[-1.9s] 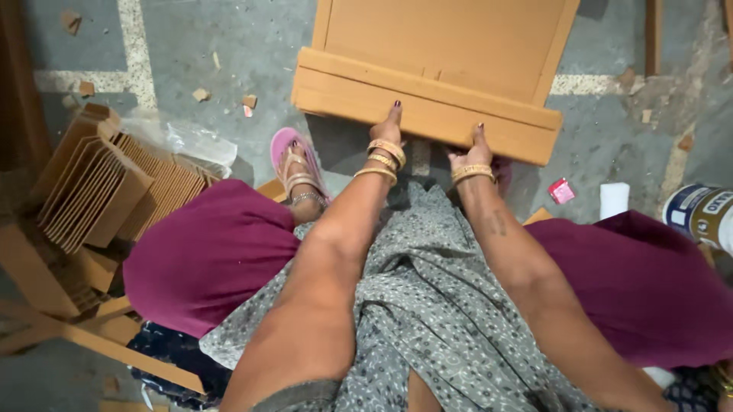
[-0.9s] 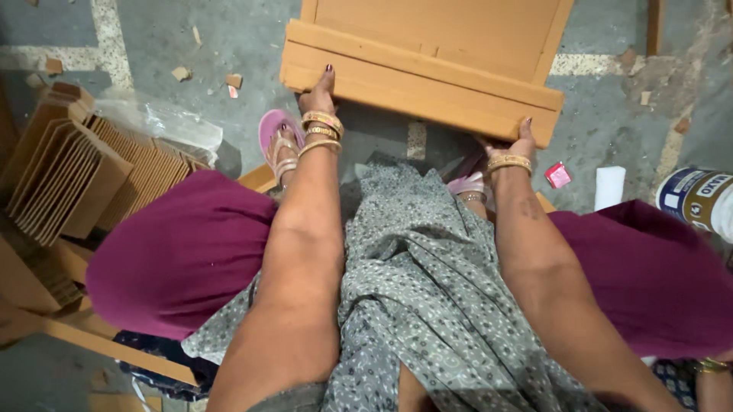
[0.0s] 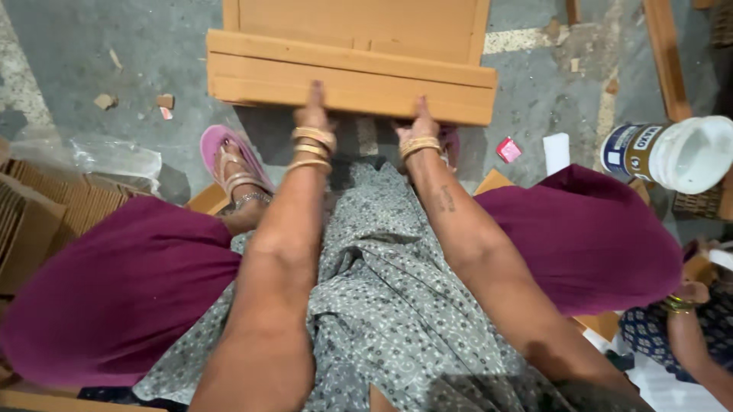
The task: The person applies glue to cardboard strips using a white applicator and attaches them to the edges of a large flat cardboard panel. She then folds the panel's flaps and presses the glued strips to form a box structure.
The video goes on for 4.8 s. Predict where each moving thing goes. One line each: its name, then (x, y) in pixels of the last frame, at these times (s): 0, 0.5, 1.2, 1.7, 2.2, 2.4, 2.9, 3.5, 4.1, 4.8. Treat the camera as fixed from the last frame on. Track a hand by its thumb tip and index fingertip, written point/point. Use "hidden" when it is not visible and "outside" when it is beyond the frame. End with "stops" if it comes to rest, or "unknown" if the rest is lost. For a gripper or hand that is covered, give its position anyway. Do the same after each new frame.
large brown cardboard panel with folded flaps: (355, 34) (354, 30) outside outside outside outside outside outside outside outside
left hand: (313, 78)/(318, 93) (248, 90)/(242, 89) (330, 83)/(332, 89) (256, 86)/(262, 96) (248, 89)/(242, 90) (247, 81)/(229, 81) (238, 54)/(178, 60) (329, 64)/(319, 68) (264, 55)/(255, 50) (283, 54)/(276, 60)
right hand: (430, 85)/(427, 85) (480, 114)/(467, 111) (431, 90)/(427, 89) (481, 111)/(464, 108) (484, 119)/(466, 121) (485, 112)/(470, 117) (483, 75)/(518, 81) (382, 70)/(401, 101) (426, 78)/(440, 104) (418, 80)/(431, 90)

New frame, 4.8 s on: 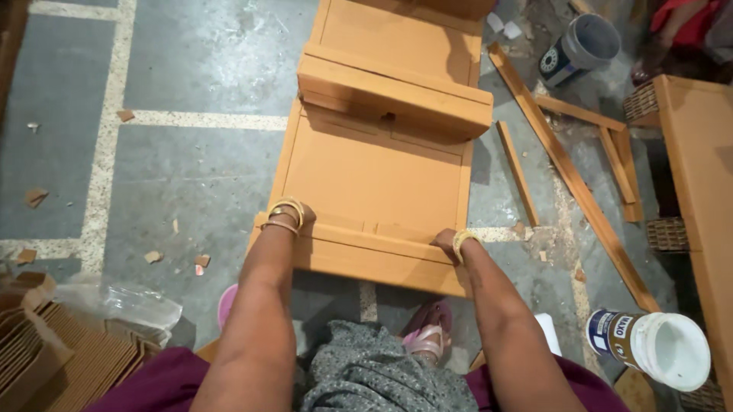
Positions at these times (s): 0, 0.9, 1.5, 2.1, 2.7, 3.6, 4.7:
large brown cardboard panel with folded flaps: (384, 143) (375, 160) stops
left hand: (317, 218)/(310, 221) (325, 207)/(314, 159) (331, 213)/(318, 163) (331, 212)/(318, 160) (331, 214)/(321, 163) (356, 161)/(342, 131) (315, 133)/(308, 119)
right hand: (426, 243)/(437, 252) (425, 169)/(427, 173) (424, 144)/(427, 145) (457, 150)/(464, 140) (408, 154)/(426, 156) (354, 155)/(359, 140) (347, 153)/(353, 144)

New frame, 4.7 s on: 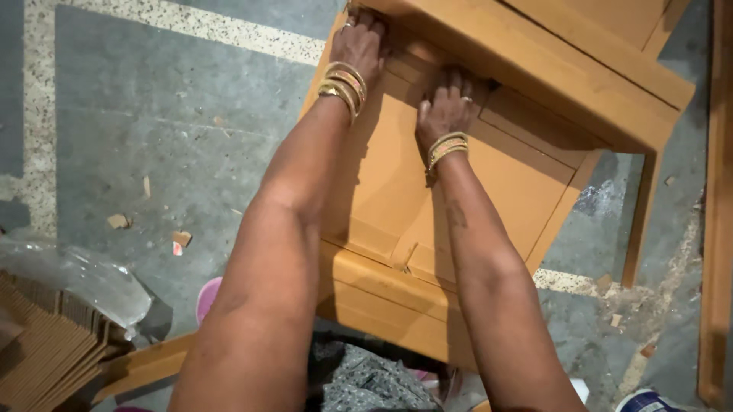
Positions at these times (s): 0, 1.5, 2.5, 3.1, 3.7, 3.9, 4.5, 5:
large brown cardboard panel with folded flaps: (458, 149) (458, 149) (458, 149) (458, 149) (467, 176) (461, 178) (443, 178) (462, 184)
left hand: (386, 59)/(380, 30) (439, 111)/(426, 72) (422, 112)/(394, 46) (383, 148)/(392, 107) (406, 227)/(384, 206) (428, 251)/(399, 235) (372, 210)/(336, 197) (329, 192)/(324, 173)
right hand: (426, 106)/(440, 90) (484, 126)/(512, 104) (529, 99)/(531, 106) (509, 195)/(523, 164) (437, 267)/(439, 247) (421, 269)/(418, 243) (458, 288)/(468, 261) (484, 273)/(495, 257)

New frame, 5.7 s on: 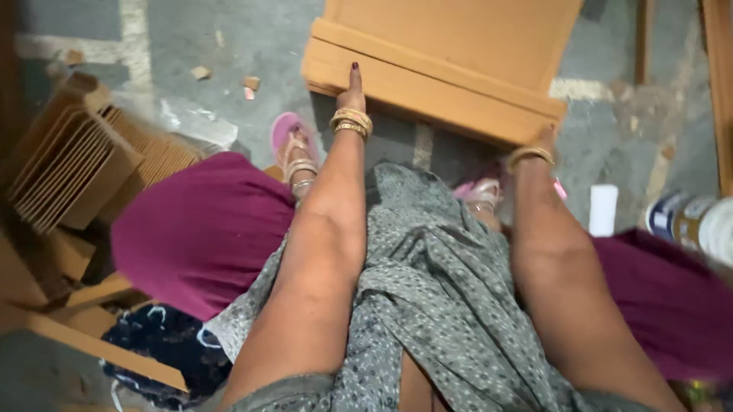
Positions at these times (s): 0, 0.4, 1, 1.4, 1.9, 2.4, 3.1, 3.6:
large brown cardboard panel with folded flaps: (447, 46) (444, 57) (444, 61) (437, 56) (438, 52) (446, 49) (446, 21) (469, 2)
left hand: (357, 69)/(361, 96) (400, 109)/(407, 119) (406, 106)/(403, 118) (413, 108)/(414, 104) (411, 118)/(414, 113) (316, 80)/(305, 91) (348, 87)/(351, 89) (324, 44)/(281, 54)
right hand: (554, 111)/(540, 124) (489, 127)/(479, 127) (457, 137)/(460, 147) (434, 151)/(442, 96) (436, 151)/(441, 98) (501, 172)/(549, 129) (534, 138)/(516, 134) (578, 123)/(588, 124)

